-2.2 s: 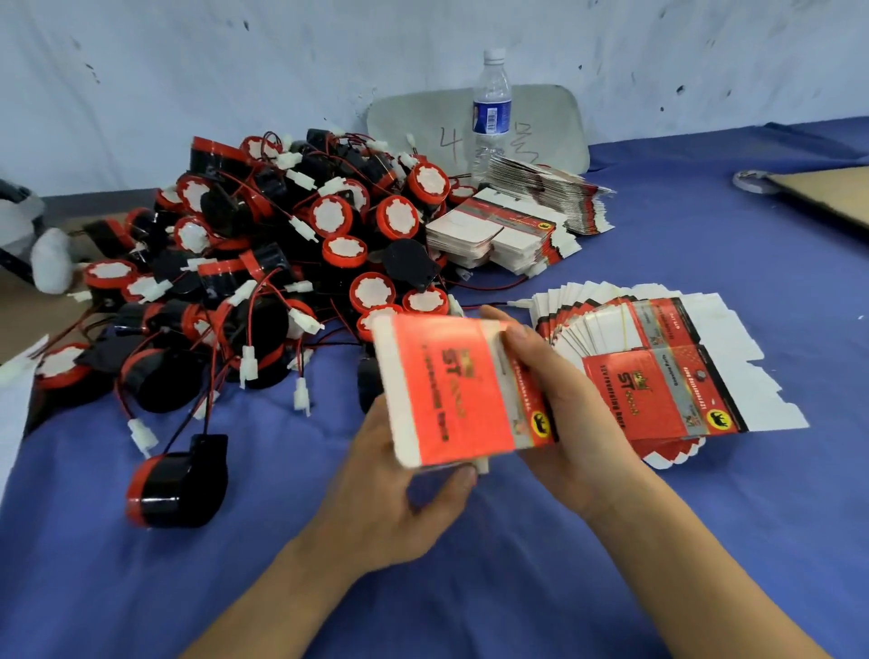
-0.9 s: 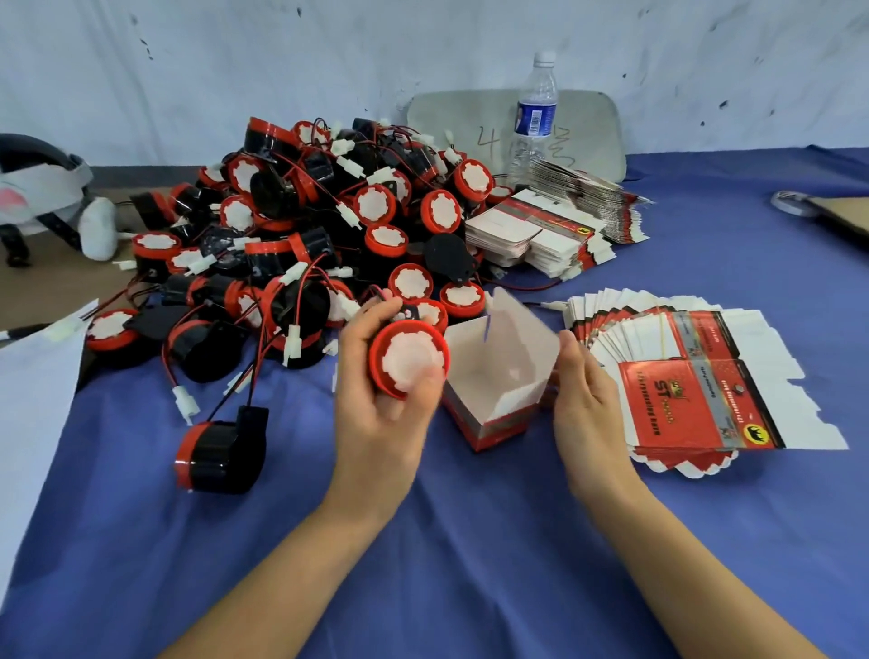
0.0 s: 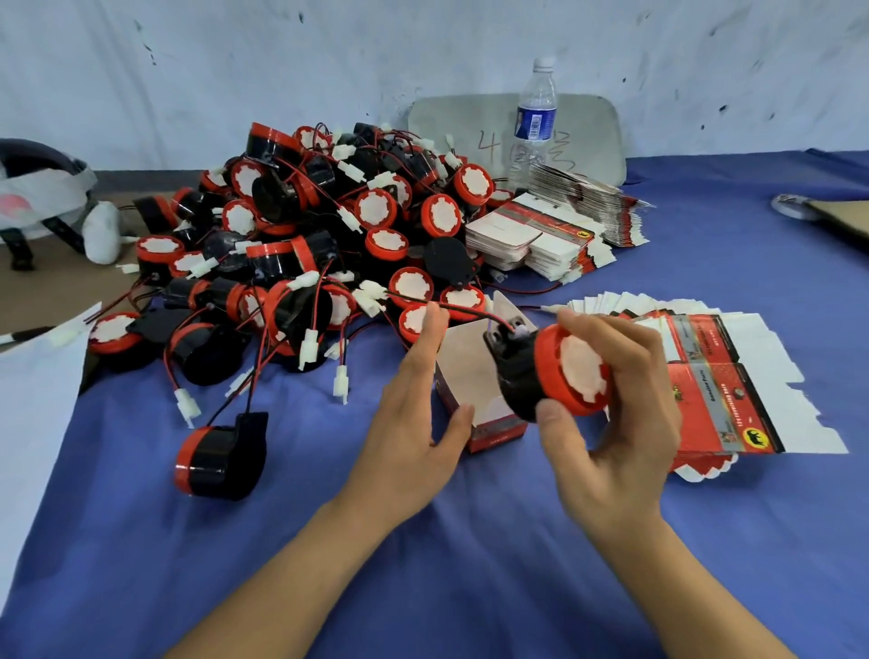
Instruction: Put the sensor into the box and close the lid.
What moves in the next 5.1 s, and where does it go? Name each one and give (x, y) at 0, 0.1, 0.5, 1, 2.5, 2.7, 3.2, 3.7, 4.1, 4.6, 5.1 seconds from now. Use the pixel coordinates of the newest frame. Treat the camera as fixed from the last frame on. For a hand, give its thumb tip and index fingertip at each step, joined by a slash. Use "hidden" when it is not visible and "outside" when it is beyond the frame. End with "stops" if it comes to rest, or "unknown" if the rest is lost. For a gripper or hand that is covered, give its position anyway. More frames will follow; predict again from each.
red and white packaging box: (481, 387) (481, 387) (510, 402) (505, 404) (511, 431) (511, 432) (513, 438) (499, 441) (501, 427) (510, 404) (508, 396)
red and black round sensor with wire: (554, 371) (553, 367) (553, 344) (521, 373) (527, 426) (525, 424) (516, 434) (501, 441) (518, 427) (507, 415) (518, 419)
left hand: (477, 398)/(442, 303) (474, 396)/(453, 305) (479, 408)/(495, 374) (455, 394)/(468, 370) (484, 395)/(492, 348) (493, 395)/(459, 303) (488, 395)/(500, 368) (497, 401)/(503, 388) (464, 411)/(479, 335) (501, 445)/(464, 336) (510, 439)/(477, 338)
right hand: (551, 389)/(565, 313) (544, 376)/(562, 305) (527, 360)/(583, 292) (524, 401)/(503, 333) (521, 439)/(488, 423) (511, 440)/(501, 430) (499, 419)/(503, 407) (497, 406)/(497, 397) (479, 414)/(481, 401) (503, 386)/(491, 389) (492, 417)/(489, 421)

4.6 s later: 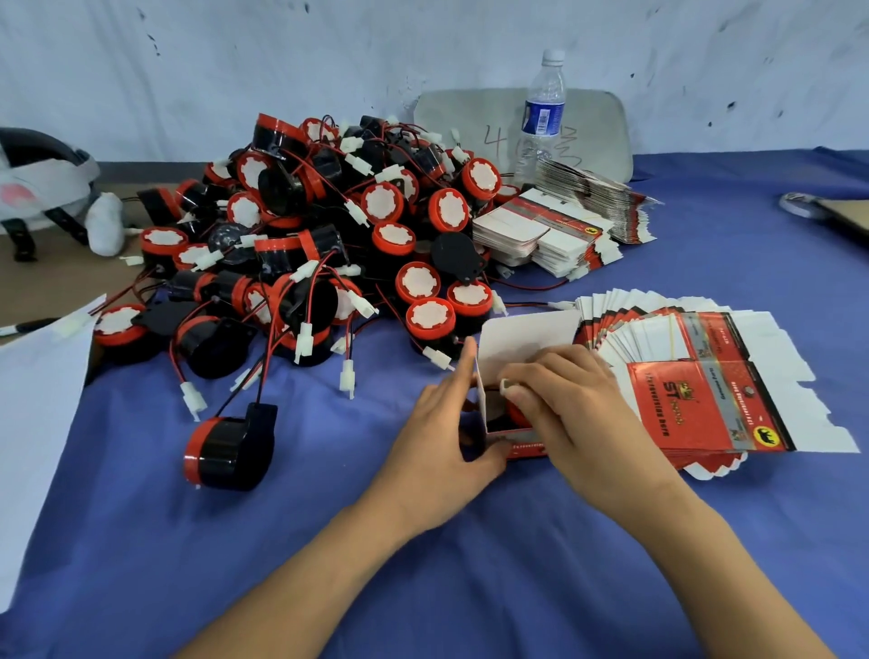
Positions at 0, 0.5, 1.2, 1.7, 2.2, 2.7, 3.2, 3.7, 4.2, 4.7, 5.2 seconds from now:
red and white packaging box: (519, 401) (517, 392) (515, 391) (513, 395) (498, 380) (502, 391) (510, 429) (505, 431) (511, 427) (497, 417) (490, 422)
red and black round sensor with wire: (516, 412) (527, 416) (537, 406) (527, 386) (512, 378) (502, 387) hidden hidden hidden hidden hidden
left hand: (510, 441)/(473, 331) (519, 435)/(486, 333) (512, 439)/(490, 338) (515, 418)/(492, 355) (483, 398)/(453, 331) (490, 397)/(501, 360) (524, 409)/(504, 379) (506, 417)/(505, 375) (507, 416)/(508, 379) (540, 469)/(453, 329) (518, 454)/(441, 330)
right hand: (512, 382)/(500, 385) (501, 413)/(498, 417) (502, 410)/(504, 420) (503, 393)/(537, 342) (520, 359)/(492, 349) (503, 384)/(519, 360) (519, 368)/(493, 347) (515, 369)/(487, 338) (511, 369)/(507, 318) (492, 395)/(539, 293) (476, 412)/(453, 382)

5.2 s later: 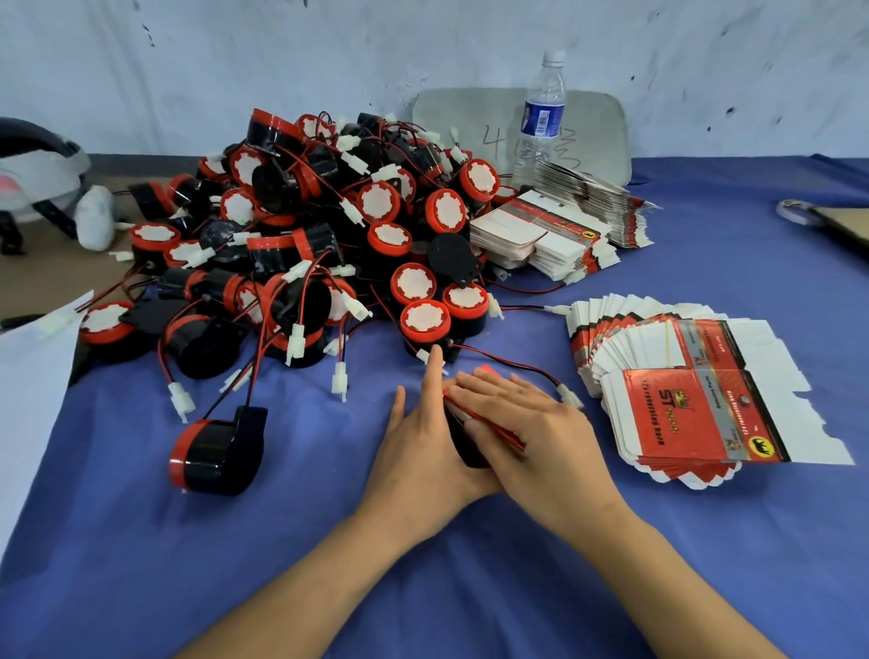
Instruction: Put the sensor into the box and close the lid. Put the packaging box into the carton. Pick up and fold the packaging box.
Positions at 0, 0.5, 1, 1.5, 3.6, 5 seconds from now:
red and white packaging box: (483, 428) (490, 409) (491, 393) (499, 394) hidden hidden
red and white packaging box: (711, 414) (711, 414) (711, 414) (711, 414) (776, 292) (469, 373)
left hand: (512, 461)/(436, 334) (476, 441)/(444, 334) (470, 406)/(471, 352) (463, 408)/(473, 375) (719, 300)/(749, 283) (465, 370)/(507, 366)
right hand: (470, 418)/(447, 387) (459, 436)/(427, 373) (501, 409)/(485, 355) (491, 426)/(501, 350) outside (498, 365)/(552, 307)

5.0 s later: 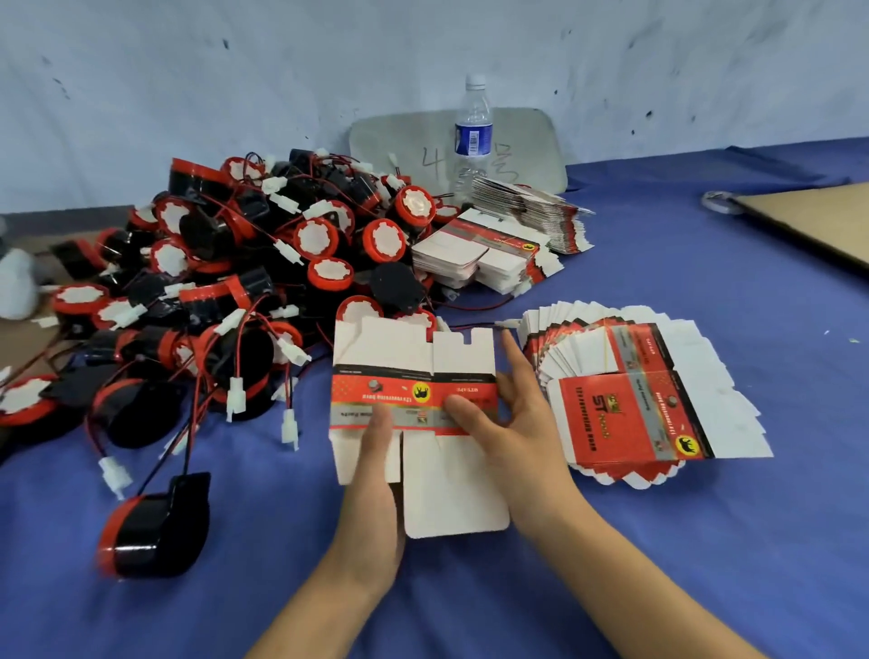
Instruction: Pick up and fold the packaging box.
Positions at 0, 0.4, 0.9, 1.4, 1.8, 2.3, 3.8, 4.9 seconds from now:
red and white packaging box: (418, 405) (423, 407) (429, 407) (446, 392) (447, 394) (411, 376) (412, 410) (458, 418)
left hand: (407, 406)/(451, 395) (392, 400)/(407, 393) (384, 395)/(413, 386) (423, 418)/(408, 363) (420, 404)/(416, 358) (369, 393)/(384, 346) (470, 437)/(321, 334) (481, 436)/(347, 329)
right hand: (445, 393)/(492, 328) (458, 393)/(474, 347) (461, 386)/(482, 330) (480, 371)/(455, 367) (501, 351)/(453, 329) (440, 428)/(444, 319) (410, 459)/(426, 351) (503, 371)/(488, 307)

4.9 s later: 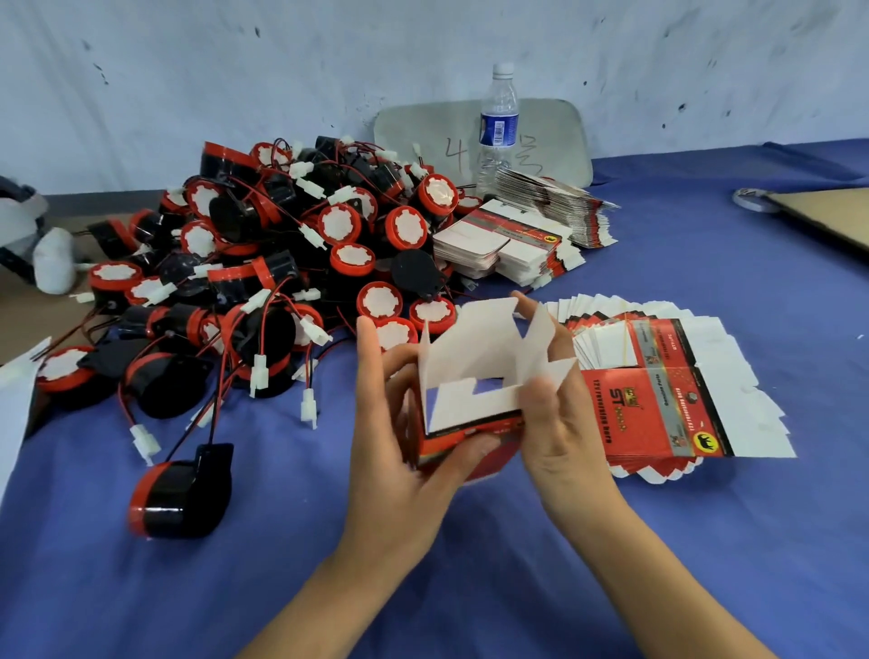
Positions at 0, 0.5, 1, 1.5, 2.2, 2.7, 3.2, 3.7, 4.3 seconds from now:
red and white packaging box: (475, 401) (462, 424) (467, 426) (459, 444) (475, 438) (504, 426) (497, 427) (496, 433) (470, 452)
left hand: (498, 418)/(371, 306) (445, 412)/(424, 377) (451, 404)/(418, 400) (418, 436)/(415, 402) (475, 422)/(412, 316) (513, 454)/(494, 354) (508, 451)/(486, 358) (485, 428)/(478, 386) (448, 389)/(437, 356)
right hand: (524, 353)/(509, 293) (503, 368)/(497, 330) (515, 378)/(488, 354) (504, 414)/(481, 365) (514, 356)/(472, 401) (552, 345)/(505, 372) (529, 348)/(492, 372) (507, 394)/(492, 323) (513, 361)/(454, 376)

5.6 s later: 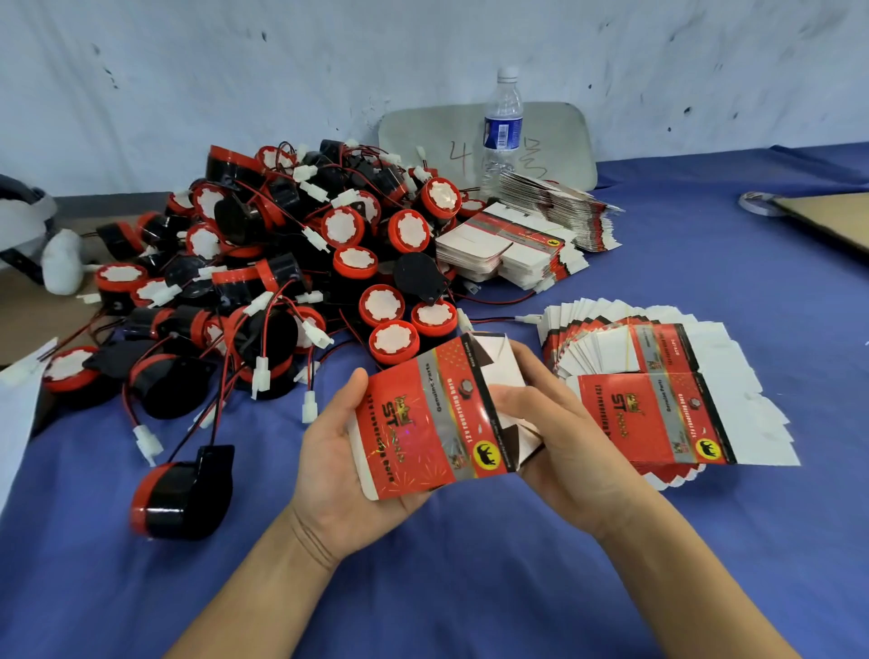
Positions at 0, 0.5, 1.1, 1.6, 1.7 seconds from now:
red and white packaging box: (441, 414) (437, 419) (429, 413) (510, 370) (477, 384)
left hand: (375, 391)/(439, 372) (378, 391)/(442, 376) (375, 391)/(417, 368) (344, 382)/(371, 370) (365, 393)/(385, 365)
right hand: (480, 398)/(454, 350) (474, 397)/(455, 339) (478, 358)/(451, 348) (518, 375)/(469, 375) (497, 389)/(446, 403)

